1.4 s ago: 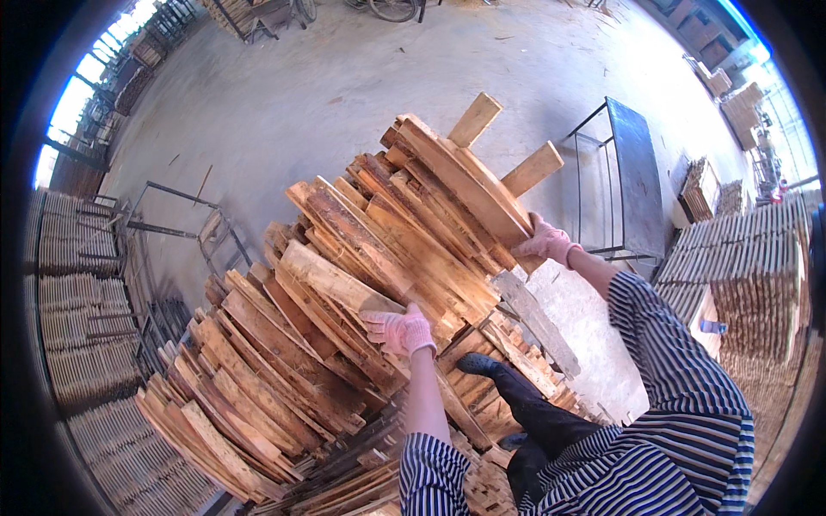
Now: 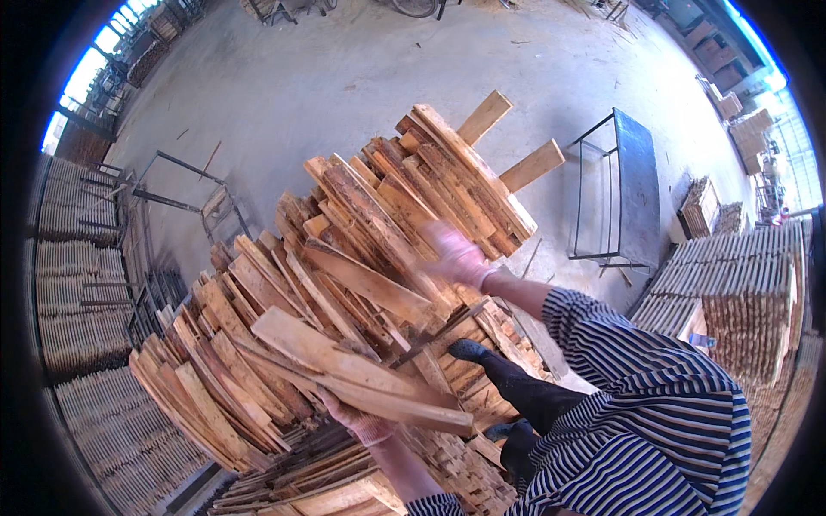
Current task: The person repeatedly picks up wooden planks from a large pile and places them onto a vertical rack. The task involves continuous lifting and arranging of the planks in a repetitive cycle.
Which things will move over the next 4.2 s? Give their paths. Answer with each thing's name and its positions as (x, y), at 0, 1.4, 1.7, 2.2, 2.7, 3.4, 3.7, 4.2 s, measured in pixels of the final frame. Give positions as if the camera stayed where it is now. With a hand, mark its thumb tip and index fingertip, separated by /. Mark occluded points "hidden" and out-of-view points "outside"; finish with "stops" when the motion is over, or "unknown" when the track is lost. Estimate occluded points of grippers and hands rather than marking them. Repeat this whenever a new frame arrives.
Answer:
bunch of long wooden planks: (359, 374) (358, 483) outside outside outside outside outside outside
left hand: (314, 395)/(327, 359) (374, 506)/(363, 476) outside outside outside outside outside outside
right hand: (424, 258)/(434, 224) (481, 444)/(413, 431) outside outside outside outside outside outside

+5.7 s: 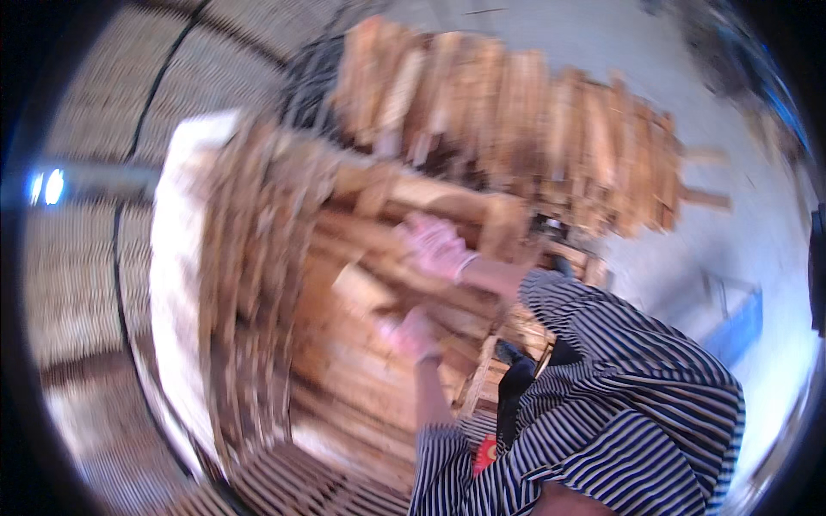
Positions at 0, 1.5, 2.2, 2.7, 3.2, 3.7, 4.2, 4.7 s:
short tan plank: (377, 299) hidden hidden hidden hidden (387, 365) stops
broad tan plank: hidden (583, 154) (610, 150) (609, 159) (628, 144) (616, 171) (454, 282) (450, 291)
bark-edged reddish plank: hidden (608, 141) (589, 125) (586, 125) (586, 125) hidden hidden hidden
left hand: (420, 306)/(385, 312) (607, 203)/(615, 207) (589, 197)/(605, 202) (601, 205)/(609, 209) (634, 211)/(628, 206) (614, 195)/(589, 183) (418, 273)/(430, 261) (404, 283)/(420, 270)
right hand: (409, 259)/(408, 230) (607, 183)/(625, 177) (598, 153)/(606, 154) (612, 166)/(621, 166) (625, 160)/(634, 161) (620, 245)/(626, 211) (458, 227)/(447, 202) (458, 238)/(441, 225)

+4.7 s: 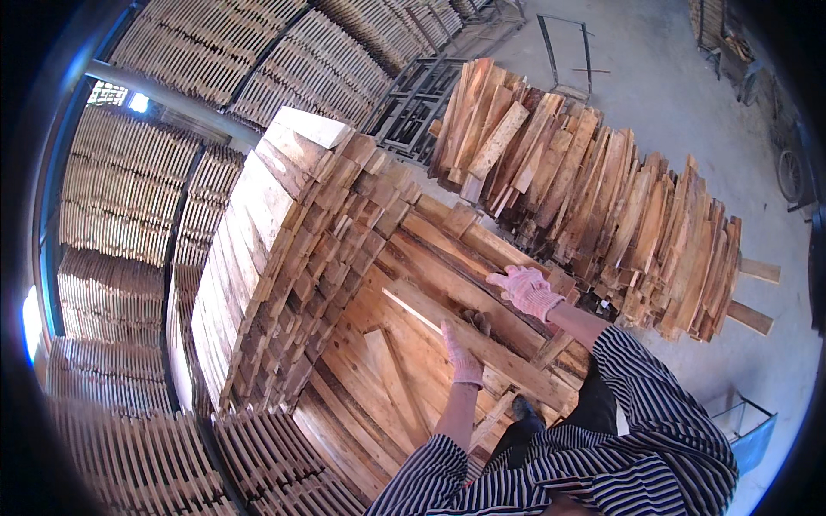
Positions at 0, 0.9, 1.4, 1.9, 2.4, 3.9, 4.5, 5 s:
short tan plank: (396, 384) (396, 384) (390, 380) (413, 385) (537, 379) hidden hidden hidden
broad tan plank: (478, 344) (438, 321) (440, 338) hidden hidden hidden hidden hidden
stack of brown planks: hidden hidden hidden hidden hidden (629, 212) (624, 193) (623, 196)
left hand: (439, 325)/(458, 317) (512, 327)/(465, 300) (420, 398)/(389, 401) (420, 411)/(404, 392) (506, 411)/(493, 376) (568, 242)/(577, 246) (562, 273)/(555, 266) (630, 280)/(622, 272)
right hand: (500, 299)/(489, 282) (479, 258)/(473, 240) (484, 282)/(482, 249) (478, 413)/(486, 381) (502, 404)/(507, 384) (646, 255)/(662, 230) (623, 232)/(629, 225) (618, 247)/(639, 230)

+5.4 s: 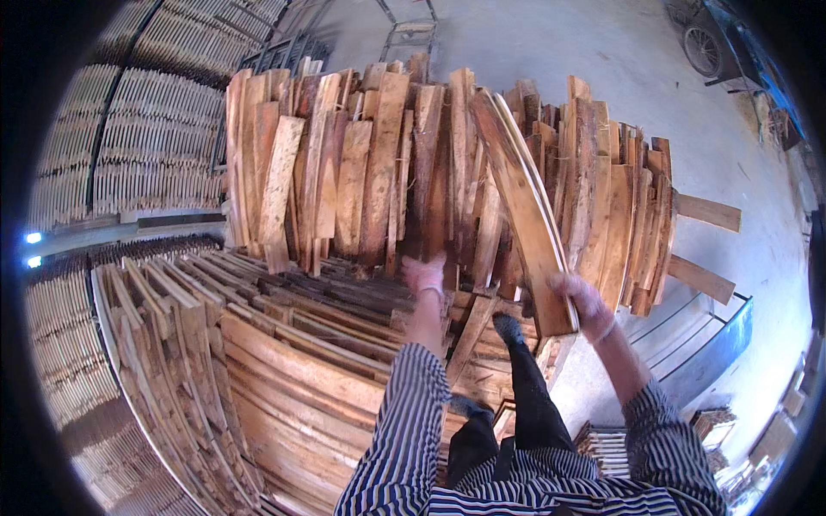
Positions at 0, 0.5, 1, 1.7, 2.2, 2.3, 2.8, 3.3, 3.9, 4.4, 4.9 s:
stack of brown planks: (527, 213) (538, 219) (535, 222) (490, 329) (246, 473) (231, 492) (261, 479) (274, 472) (381, 428) (378, 419) (379, 415)
stack of dark brown planks: (429, 174) (433, 176) (459, 181) (448, 355) outside outside outside outside outside (347, 511) outside
left hand: (439, 256)/(402, 260) (445, 261)/(413, 252) (490, 271)/(468, 271) (510, 456)/(506, 415) (278, 511)/(273, 489) outside/(259, 502) outside/(287, 490) outside (370, 513)/(344, 503) (369, 508)/(343, 500) (291, 465)/(268, 444)
right hand: (552, 280)/(538, 270) (561, 292)/(554, 269) (546, 304)/(560, 249) (493, 435)/(528, 352) outside/(357, 504) outside/(315, 509) outside/(270, 495) (339, 511)/(282, 489) (368, 437)/(363, 430) (363, 439)/(360, 435) (355, 445)/(355, 437)

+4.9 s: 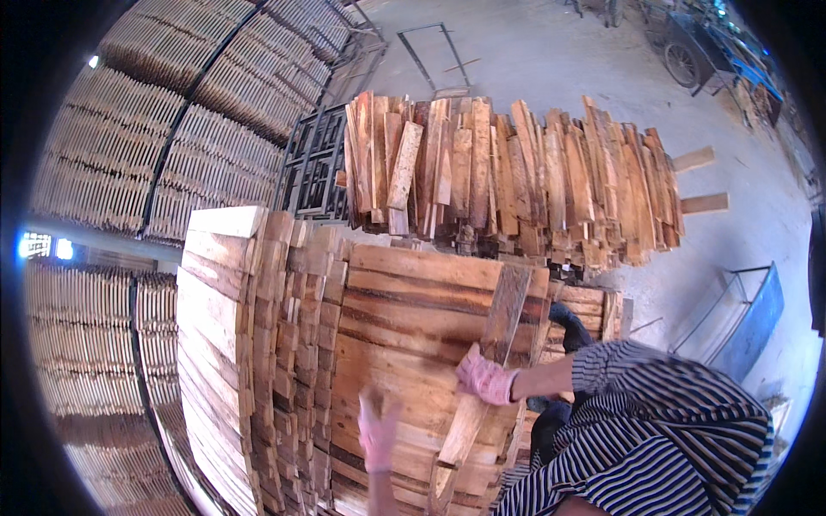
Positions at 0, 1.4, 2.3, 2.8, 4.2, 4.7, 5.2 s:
reddish-brown planks: (423, 168) (412, 156) (453, 163) (465, 156) (493, 168) (460, 183) (263, 378)
orange-brown planks: hidden hidden hidden hidden (446, 180) (421, 205) (240, 392)
left hand: (405, 400)/(379, 386) (428, 215)/(402, 212) (402, 211)/(367, 209) (475, 198)/(459, 204) (478, 186)/(481, 193) (470, 219)/(452, 214) (337, 389)/(294, 370)
right hand: (466, 387)/(466, 380) (527, 250)/(520, 234) (463, 199)/(474, 188) (475, 198)/(472, 197) (502, 193)/(498, 197) (528, 250)/(512, 211) (381, 384)/(332, 338)

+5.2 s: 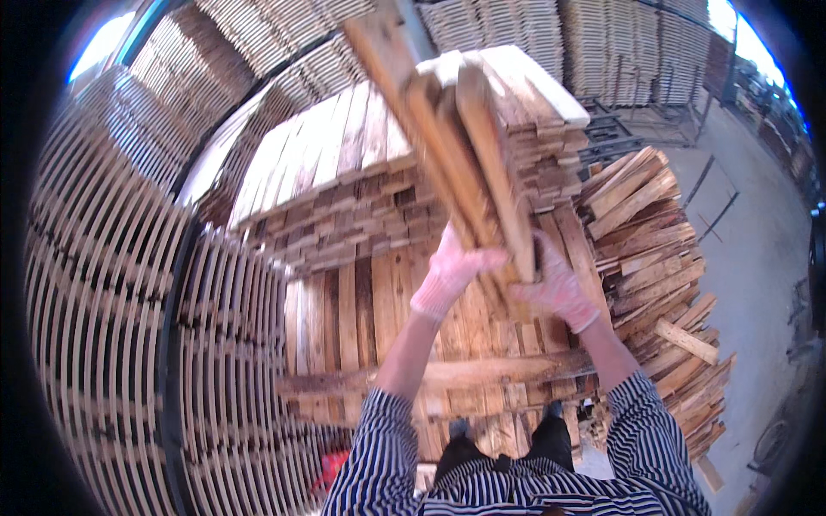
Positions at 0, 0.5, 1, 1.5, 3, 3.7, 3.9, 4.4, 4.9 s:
stack of brown planks: (497, 370) (497, 370) (497, 370) (497, 370) (514, 357) (513, 346) (502, 338) (493, 332) (493, 332)
stack of dark brown planks: (338, 383) (338, 383) (338, 383) (338, 383) (346, 383) (364, 382) (365, 388) hidden hidden
reddish-brown planks: (493, 181) (454, 227) (493, 248) (496, 248) (498, 238) stops
orange-brown planks: (419, 155) (405, 225) (363, 284) (366, 285) (356, 280) (356, 280) (356, 280) hidden hidden
left hand: (509, 255)/(486, 204) (464, 284)/(455, 251) (341, 325)/(329, 291) (344, 311)/(341, 275) (342, 393)/(349, 372) (355, 391)/(350, 365) (377, 376)/(369, 349) (525, 434)/(525, 411) (674, 380)/(668, 352)
right hand: (509, 290)/(524, 228) (455, 297)/(472, 239) (540, 268)/(526, 228) (500, 249)/(492, 232) (530, 347)/(522, 336) (511, 338)/(518, 334) (498, 332)/(500, 326) (520, 351)/(527, 328) (683, 385)/(700, 403)

